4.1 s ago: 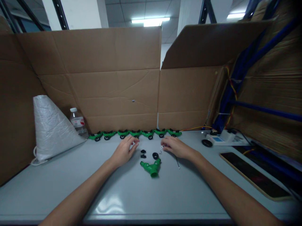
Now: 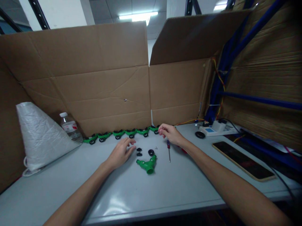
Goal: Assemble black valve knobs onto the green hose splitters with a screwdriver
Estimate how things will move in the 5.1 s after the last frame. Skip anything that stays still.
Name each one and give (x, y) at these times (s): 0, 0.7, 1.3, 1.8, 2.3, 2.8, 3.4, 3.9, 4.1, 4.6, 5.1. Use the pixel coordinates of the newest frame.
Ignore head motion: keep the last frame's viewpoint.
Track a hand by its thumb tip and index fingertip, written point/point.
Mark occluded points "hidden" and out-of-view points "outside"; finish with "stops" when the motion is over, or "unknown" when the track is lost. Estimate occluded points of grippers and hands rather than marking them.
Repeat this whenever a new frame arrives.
small white washer ring: hidden hidden hidden (159, 132) (160, 133) hidden hidden hidden hidden (155, 145) (155, 145)
right hand: (159, 131)/(159, 132) (158, 130)/(159, 132) (157, 131)/(157, 134) (157, 132)/(156, 134) (159, 133)/(157, 135) (160, 134)/(158, 136) (161, 135)/(158, 137) (162, 132)/(156, 132) (161, 130)/(156, 132) (161, 135)/(156, 136) (158, 139)/(155, 140)

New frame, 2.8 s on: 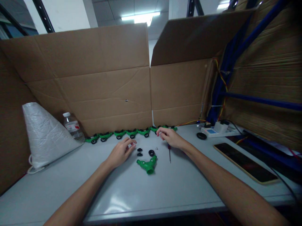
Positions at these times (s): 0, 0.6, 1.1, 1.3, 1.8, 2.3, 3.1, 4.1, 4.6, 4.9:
right hand: (161, 134)/(159, 137) (162, 135)/(159, 137) (163, 132)/(158, 132) (162, 131)/(158, 132) (162, 136)/(157, 136) (159, 139)/(156, 140) (160, 140)/(158, 140) (159, 142)/(160, 145) (160, 141)/(159, 144) (158, 139)/(160, 142)

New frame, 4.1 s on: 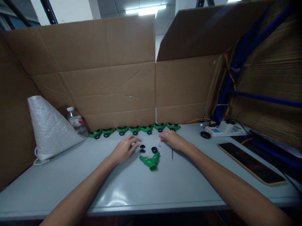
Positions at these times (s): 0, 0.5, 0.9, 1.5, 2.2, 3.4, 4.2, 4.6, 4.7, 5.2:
right hand: (162, 139)/(162, 142) (162, 139)/(162, 141) (161, 136)/(162, 139) (161, 133)/(162, 136) (161, 136)/(159, 137) (162, 135)/(161, 137) (167, 136)/(162, 137) (169, 137)/(163, 138) (169, 137)/(163, 138) (166, 135)/(163, 137)

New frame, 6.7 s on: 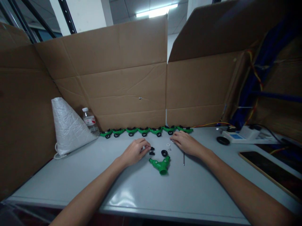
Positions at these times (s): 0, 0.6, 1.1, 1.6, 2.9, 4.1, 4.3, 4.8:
green Y-shaped hose splitter: (161, 166) (161, 166) (162, 166) (157, 150) (150, 142) stops
left hand: (151, 149)/(151, 150) (155, 168)/(155, 160) (159, 173)/(159, 163) (154, 151)/(154, 147) (148, 139)/(149, 136) (152, 146)/(149, 135) (151, 145)/(148, 135) (151, 145)/(147, 137)
right hand: (173, 140)/(171, 142) (173, 140)/(171, 141) (172, 140)/(172, 142) (168, 139)/(165, 140) (161, 144)/(159, 142) stops

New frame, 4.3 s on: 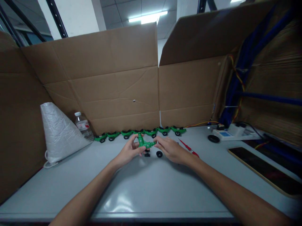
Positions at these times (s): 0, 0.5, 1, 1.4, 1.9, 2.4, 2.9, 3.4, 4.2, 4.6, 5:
left hand: (146, 148)/(143, 138) (146, 147)/(142, 140) (146, 147)/(142, 137) (143, 141)/(141, 141) (140, 138)/(143, 146) (141, 139)/(143, 150) (141, 139)/(143, 151) (145, 143)/(142, 140) (143, 140)/(142, 147) (145, 143)/(143, 142) (144, 142)/(141, 149)

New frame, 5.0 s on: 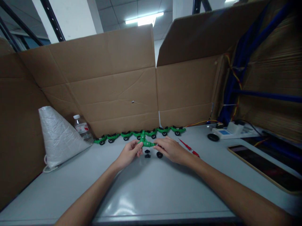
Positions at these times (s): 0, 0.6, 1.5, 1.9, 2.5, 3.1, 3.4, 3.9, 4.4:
green Y-shaped hose splitter: (144, 142) (144, 142) (144, 141) (143, 142) (144, 143) (141, 141) (135, 139) (133, 138) (137, 141)
left hand: (144, 143)/(142, 150) (145, 145)/(142, 141) (145, 142)/(144, 144) (140, 139)/(143, 154) (142, 140)/(144, 152) (144, 143)/(141, 147) (140, 140)/(135, 142) (138, 138)/(134, 140) (139, 139)/(139, 141)
right hand: (154, 148)/(155, 149) (155, 148)/(156, 149) (154, 149)/(155, 149) (154, 149)/(155, 150) (153, 151)/(154, 151) (155, 146)/(153, 143) (157, 148)/(155, 144) (153, 160)/(145, 157) (152, 160)/(149, 160)

